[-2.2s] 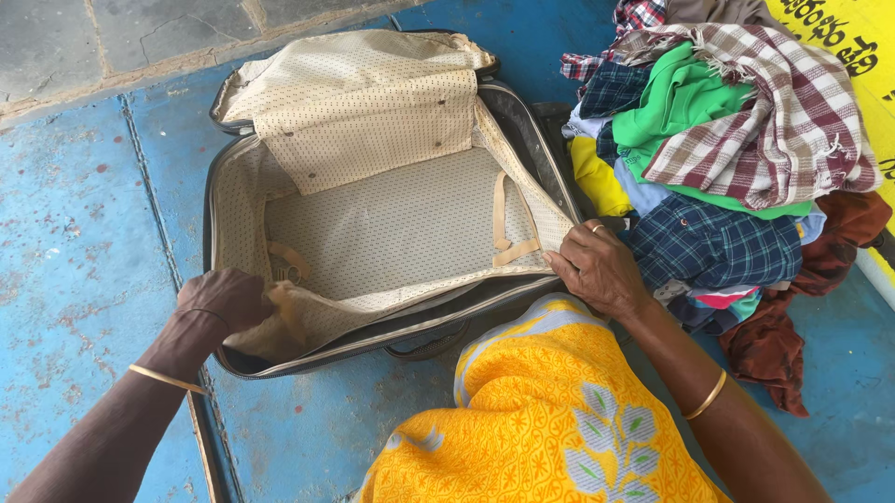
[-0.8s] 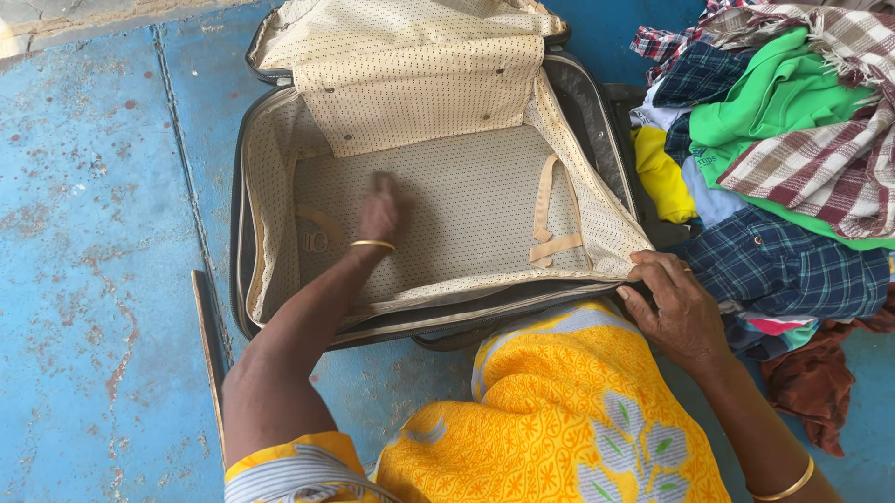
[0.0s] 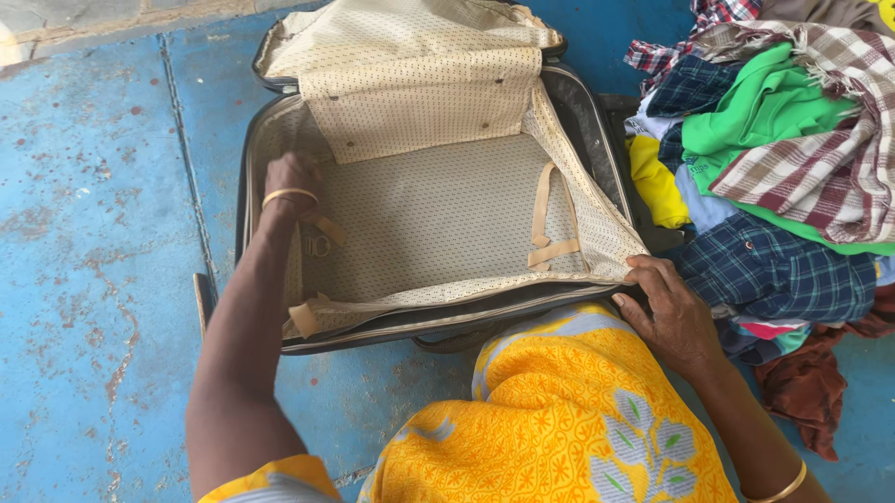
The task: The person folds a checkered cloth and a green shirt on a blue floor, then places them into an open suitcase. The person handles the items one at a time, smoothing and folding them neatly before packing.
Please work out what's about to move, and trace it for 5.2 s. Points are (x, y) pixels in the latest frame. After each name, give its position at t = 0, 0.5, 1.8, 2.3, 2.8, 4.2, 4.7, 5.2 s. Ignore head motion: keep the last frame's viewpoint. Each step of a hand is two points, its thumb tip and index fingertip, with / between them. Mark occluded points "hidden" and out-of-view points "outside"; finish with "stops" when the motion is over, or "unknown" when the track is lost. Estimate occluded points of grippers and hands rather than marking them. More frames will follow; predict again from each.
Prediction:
dark suitcase with cream lining: (431, 191) (418, 191) (375, 188) (395, 184) (460, 186) stops
maroon and white checkered cloth: (828, 147) (828, 147) (828, 147) (828, 147) outside (786, 413) (757, 433) (731, 448)
left hand: (318, 177)/(315, 187) outside (439, 79)/(429, 71) (590, 133)/(583, 98) outside outside outside (736, 435)/(765, 423)
right hand: (617, 301)/(632, 278) (613, 304)/(628, 280) (581, 343)/(609, 297) (591, 376)/(612, 318) outside/(644, 488) outside (725, 451)/(764, 424) (715, 469)/(731, 446)

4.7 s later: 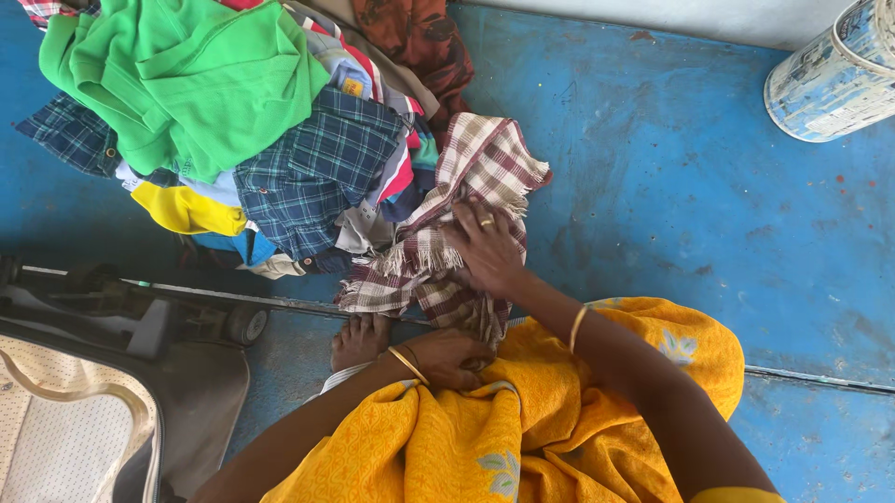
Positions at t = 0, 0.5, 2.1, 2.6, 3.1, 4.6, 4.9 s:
maroon and white checkered cloth: (454, 231) (467, 254) (594, 150) (628, 62) (629, 43) (574, 177) (568, 154)
left hand: (477, 382)/(484, 361) (444, 255)/(444, 223) (407, 161)/(409, 135) outside (364, 21)/(374, 4) (428, 157)/(429, 154) (434, 74)/(427, 48)
right hand: (461, 265)/(444, 225) (466, 289)/(451, 266) outside/(830, 9) unknown

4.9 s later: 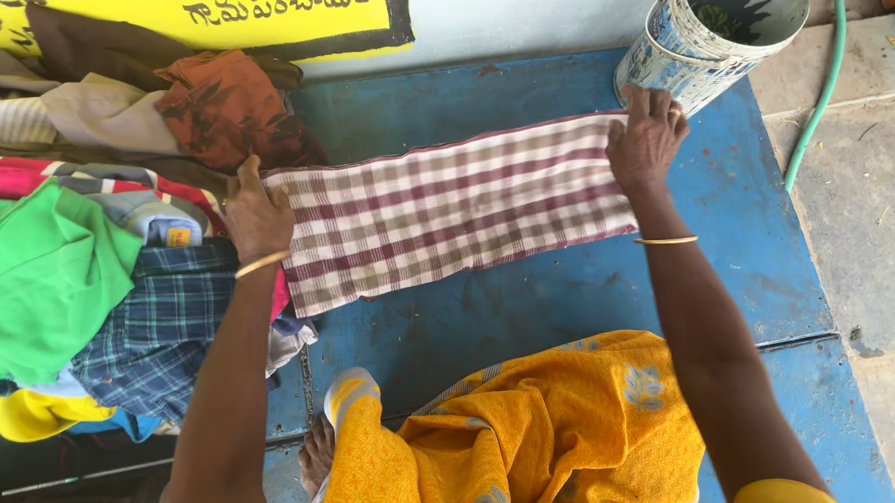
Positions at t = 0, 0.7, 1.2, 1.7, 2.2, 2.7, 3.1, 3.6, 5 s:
maroon and white checkered cloth: (454, 210) (453, 206) (465, 240) (477, 258) (461, 277) (462, 281) (445, 284) (465, 291) (496, 286)
left hand: (280, 186)/(263, 163) (312, 281)/(282, 271) (314, 324)/(316, 319) (333, 320)/(335, 315) (310, 328)/(315, 329) (318, 324)/(319, 322) (281, 309)/(285, 297) (362, 252)/(365, 219) (434, 324)/(425, 283)
right hand: (618, 127)/(625, 106) (604, 226)/(624, 213) (625, 269)/(633, 273) (624, 274)/(657, 252) (612, 276)/(626, 258) (486, 356)/(482, 307) (440, 372)/(435, 324) (400, 392)/(393, 341) (512, 300)/(541, 268)

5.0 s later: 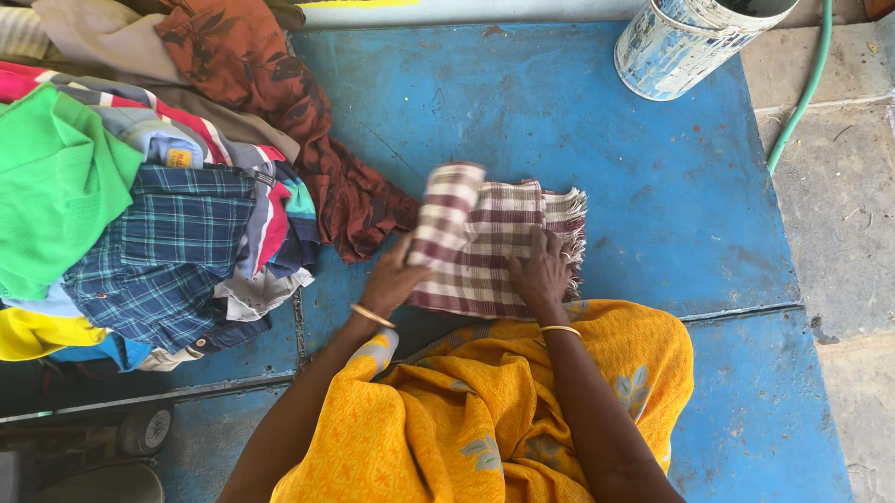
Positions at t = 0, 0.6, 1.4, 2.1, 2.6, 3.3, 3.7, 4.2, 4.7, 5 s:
maroon and white checkered cloth: (492, 245) (436, 239) (451, 239) (449, 240) (455, 243) (456, 235) (458, 237) (458, 242) (458, 232) (449, 242)
left hand: (430, 274)/(423, 236) (367, 258)/(366, 268) (378, 251)/(382, 257) (388, 245)/(381, 255) (398, 234)/(386, 246) (396, 191)/(380, 163) (435, 230)/(414, 187) (452, 259)/(439, 217) (460, 285)/(439, 238) (424, 293)/(402, 252)
right hand: (505, 261)/(535, 232) (468, 229)/(483, 192) (518, 219)/(523, 214) (510, 214)/(527, 186) (439, 223)/(450, 188) (451, 216)/(461, 177) (466, 220)/(467, 187) (457, 249)/(461, 212) (457, 270)/(470, 228) (507, 247)/(524, 216)

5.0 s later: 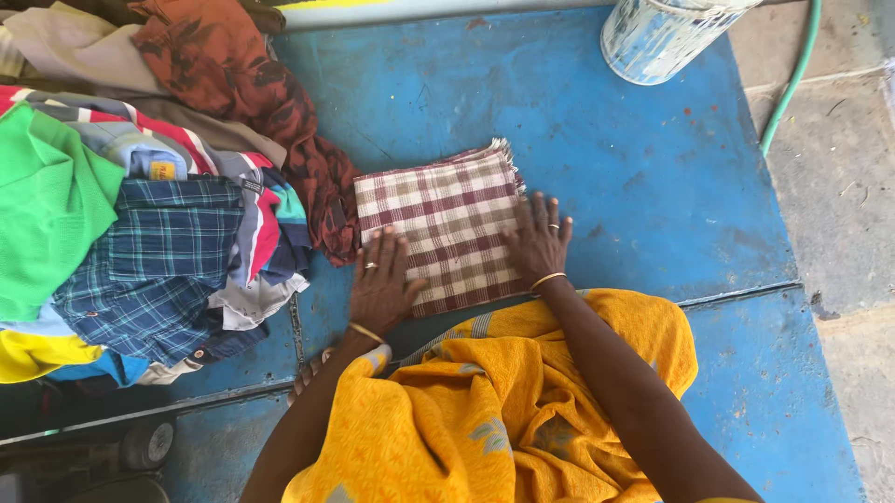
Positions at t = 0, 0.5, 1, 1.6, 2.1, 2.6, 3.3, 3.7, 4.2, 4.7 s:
maroon and white checkered cloth: (445, 228) (469, 222) (460, 223) (466, 215) (470, 219) (466, 231) (461, 226) (457, 224) (457, 213) (464, 216)
left hand: (422, 279)/(398, 238) (411, 264)/(388, 235) (350, 293)/(333, 263) (458, 207)/(445, 179) (449, 191)/(417, 161) (431, 220)/(407, 186) (399, 249)/(372, 235) (415, 246)/(402, 225) (452, 212)/(431, 175) (516, 231)/(497, 196)
right hand: (503, 232)/(519, 200) (539, 231)/(552, 203) (499, 219)/(513, 183) (456, 208)/(454, 175) (499, 189)/(513, 152) (502, 195)/(516, 160) (486, 211)/(503, 175) (440, 241)/(450, 204) (456, 236)/(461, 203) (541, 182)/(538, 174)

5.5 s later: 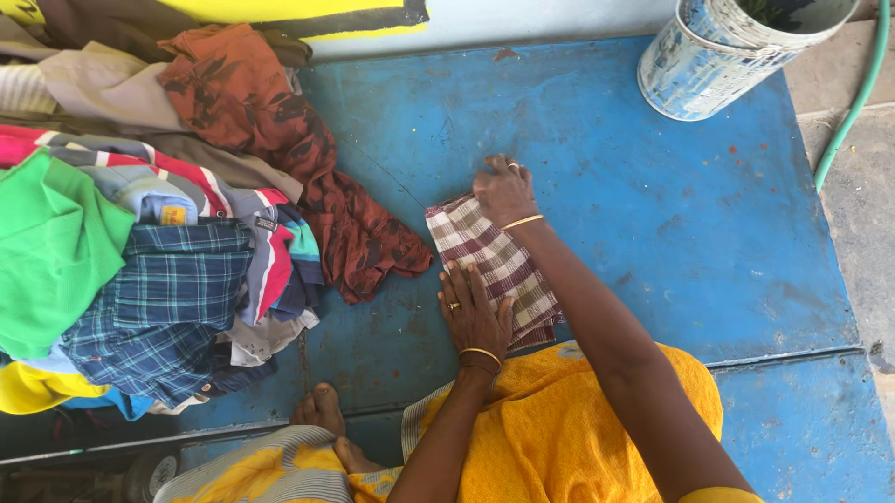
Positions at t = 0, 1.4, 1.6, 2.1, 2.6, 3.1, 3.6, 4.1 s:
left hand: (509, 295)/(468, 264) (480, 260)/(457, 230) (476, 266)/(455, 233) (453, 270)/(431, 249) (461, 274)/(440, 253) (495, 292)/(469, 256) (504, 256)/(480, 224) (473, 259)/(464, 236)
right hand: (484, 192)/(480, 187) (477, 254)/(472, 226) (502, 249)/(498, 221) (532, 271)/(541, 281) (535, 285)/(552, 272) (517, 270)/(527, 237) (495, 296)/(497, 257) (519, 286)/(519, 251)

